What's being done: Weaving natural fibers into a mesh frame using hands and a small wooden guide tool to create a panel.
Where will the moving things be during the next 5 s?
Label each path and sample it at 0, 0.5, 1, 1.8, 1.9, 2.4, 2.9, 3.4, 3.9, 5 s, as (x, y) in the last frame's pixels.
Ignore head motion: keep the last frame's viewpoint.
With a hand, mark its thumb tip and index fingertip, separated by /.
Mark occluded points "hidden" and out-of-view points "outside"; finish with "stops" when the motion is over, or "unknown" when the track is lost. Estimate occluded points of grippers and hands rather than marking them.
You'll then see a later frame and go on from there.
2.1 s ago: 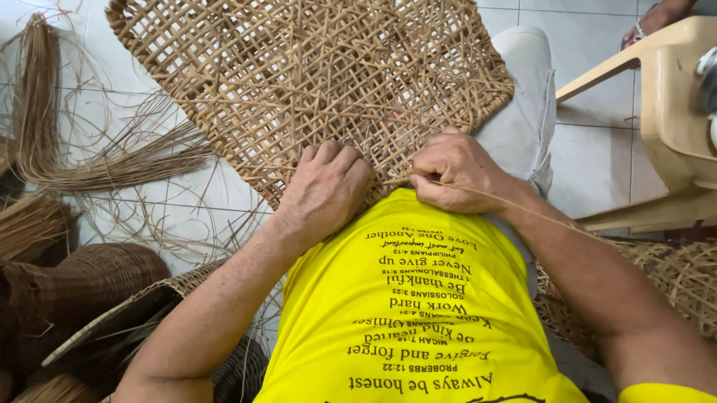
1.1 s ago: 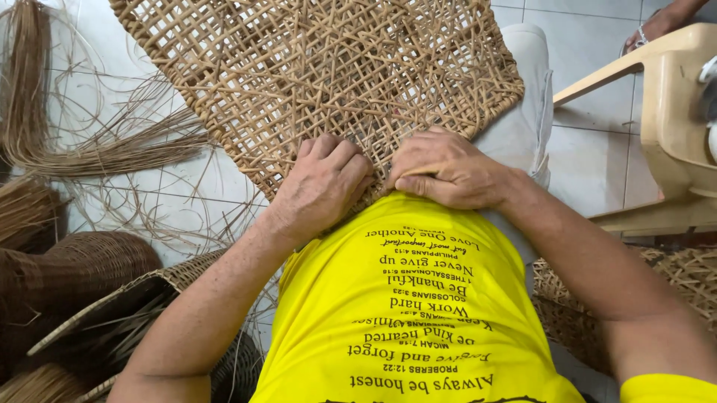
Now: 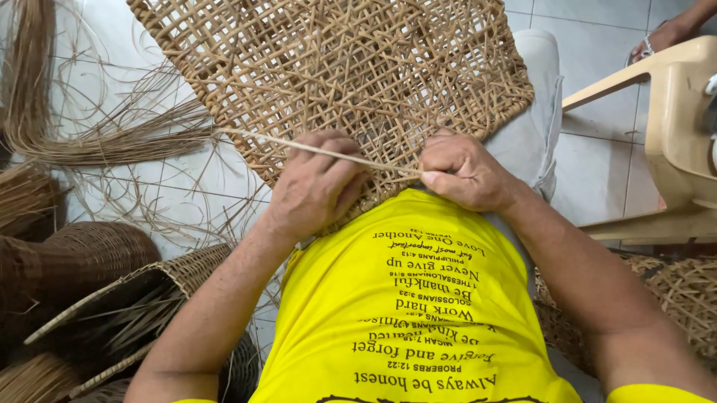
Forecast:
long tan weaving strand: (330, 153) (331, 150) (358, 172) (359, 161) (356, 160) (351, 153) (542, 186) (549, 202) (527, 245) (530, 262)
left hand: (366, 176)/(363, 171) (361, 179)/(361, 174) (363, 180)/(373, 184) (350, 181)/(354, 188) (349, 182)/(353, 189) (326, 168)/(339, 165) (356, 179)/(356, 173) (367, 176)/(391, 165) (375, 179)/(393, 174) (336, 161)/(343, 149)
right hand: (420, 176)/(442, 187) (429, 171)/(451, 186) (438, 202)/(445, 220) (443, 195)/(450, 213) (443, 196)/(449, 214) (447, 194)/(447, 210) (511, 175)/(503, 202) (486, 183)/(475, 177) (445, 200)/(418, 202) (441, 195)/(419, 186)

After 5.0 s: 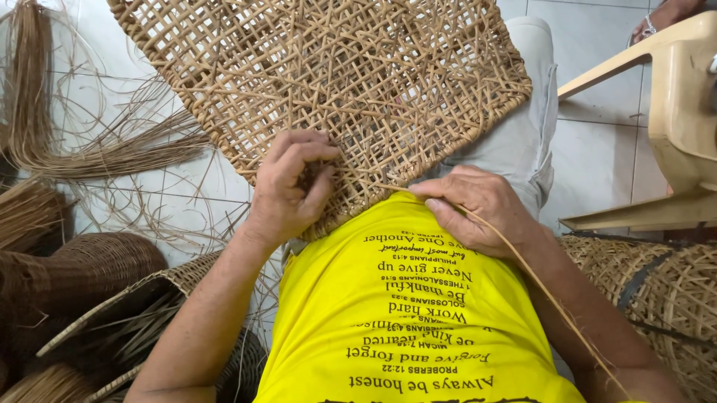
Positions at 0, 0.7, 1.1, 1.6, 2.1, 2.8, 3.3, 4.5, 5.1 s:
long tan weaving strand: (527, 266) (522, 259) (518, 264) (517, 270) (487, 281) (492, 285) (529, 273) (504, 209) (544, 194)
left hand: (326, 167)/(332, 154) (367, 185)/(364, 185) (374, 191)/(361, 182) (364, 187)/(351, 177) (355, 182)/(344, 176) (347, 184)/(344, 179) (361, 185)/(350, 180) (351, 175)/(350, 169) (326, 161)/(332, 156)
right hand: (433, 198)/(411, 190) (403, 184)/(424, 195) (393, 190)/(422, 195) (398, 188)/(423, 193) (387, 190)/(418, 193) (388, 190)/(415, 195) (390, 193)/(415, 195) (393, 192)/(419, 202) (398, 187)/(427, 197)

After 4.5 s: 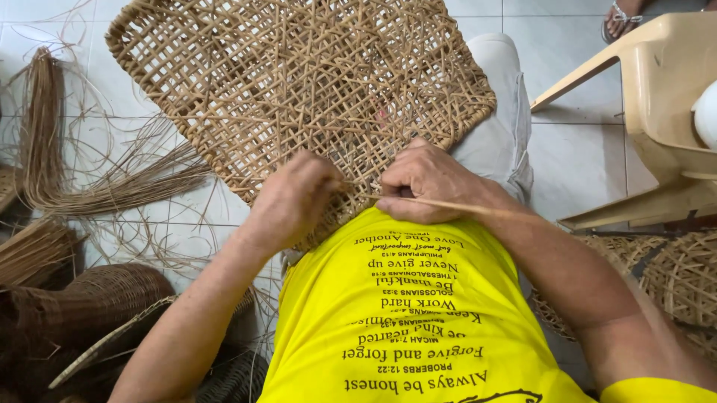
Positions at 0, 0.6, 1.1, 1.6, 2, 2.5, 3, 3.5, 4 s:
long tan weaving strand: (482, 209) (516, 193) (528, 206) (425, 244) (303, 194) (457, 185) (458, 194) (357, 194) (361, 186)
left hand: (339, 186)/(338, 180) (315, 174)/(320, 170) (337, 192)/(338, 186) (338, 194)/(340, 177) (333, 192)/(336, 188) (264, 172)/(268, 172) (331, 203)/(342, 188) (229, 158)/(230, 145) (329, 277)/(280, 299)

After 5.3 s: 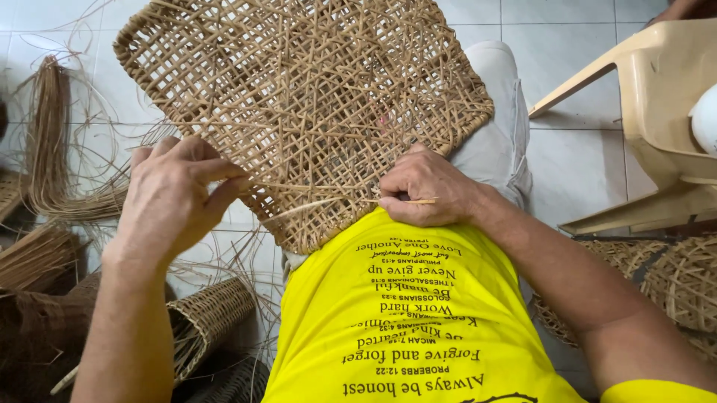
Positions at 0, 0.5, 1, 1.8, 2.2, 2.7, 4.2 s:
long tan weaving strand: (319, 199) (337, 193) (314, 141) (320, 141) (266, 187) (247, 218) (192, 146)
left hand: (246, 191)/(240, 173) (376, 307)/(399, 285) (339, 212)/(318, 194) (344, 206)/(343, 194) (290, 185)/(299, 183) (341, 208)/(348, 195) (311, 151)/(313, 137)
right hand: (383, 202)/(409, 209) (378, 206)/(409, 206) (372, 199)/(398, 203) (371, 202)/(394, 207) (374, 202)/(393, 207) (372, 197)/(392, 208) (384, 152)/(356, 161)

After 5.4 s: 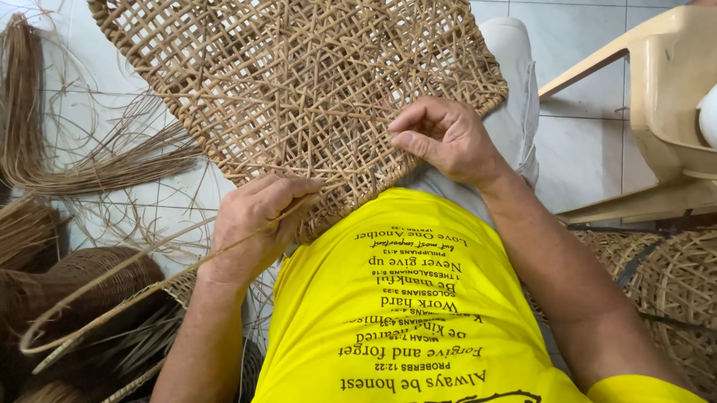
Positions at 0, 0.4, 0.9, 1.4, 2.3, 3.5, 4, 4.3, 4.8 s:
long tan weaving strand: (157, 280) (168, 251) (170, 246) (162, 252) (230, 349) (273, 175) (314, 163) (328, 136) (292, 35)
left hand: (316, 197)/(317, 194) (303, 191)/(307, 186) (300, 189)/(306, 182) (307, 191)/(314, 185) (366, 185)/(357, 192) (360, 166)/(356, 175) (377, 158)/(383, 164) (379, 148)/(369, 159) (383, 141)/(372, 144)
right hand: (393, 138)/(387, 127) (382, 171)/(365, 177) (386, 176)/(368, 183) (387, 177)/(381, 184) (388, 179)/(385, 185) stops

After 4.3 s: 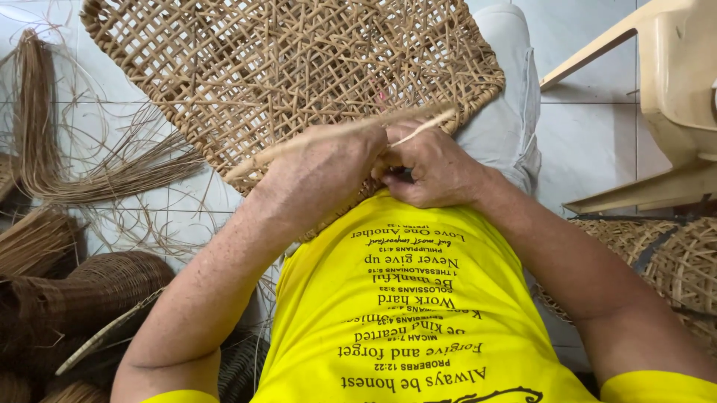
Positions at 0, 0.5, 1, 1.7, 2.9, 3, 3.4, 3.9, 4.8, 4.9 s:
long tan weaving strand: (319, 134) (277, 35) (234, 22) (156, 259) (135, 223) (134, 217) (137, 204) (141, 204) (128, 185) (129, 179)
left hand: (369, 145)/(360, 156) (374, 137)/(364, 141) (370, 140)/(372, 134) (323, 189)/(329, 186) (312, 183)/(316, 184) (309, 183)/(314, 181) (311, 180)/(314, 178) (307, 181)/(312, 178) (300, 172)/(310, 165) (297, 169)/(306, 159)
right hand: (381, 180)/(381, 180) (384, 177)/(380, 176) (384, 178)/(383, 177) (385, 174)/(384, 177) (374, 168)/(366, 171) (373, 168)/(366, 169) (375, 166)/(367, 171) (371, 173)/(368, 175) (365, 150)/(337, 153) (369, 151)/(339, 150)

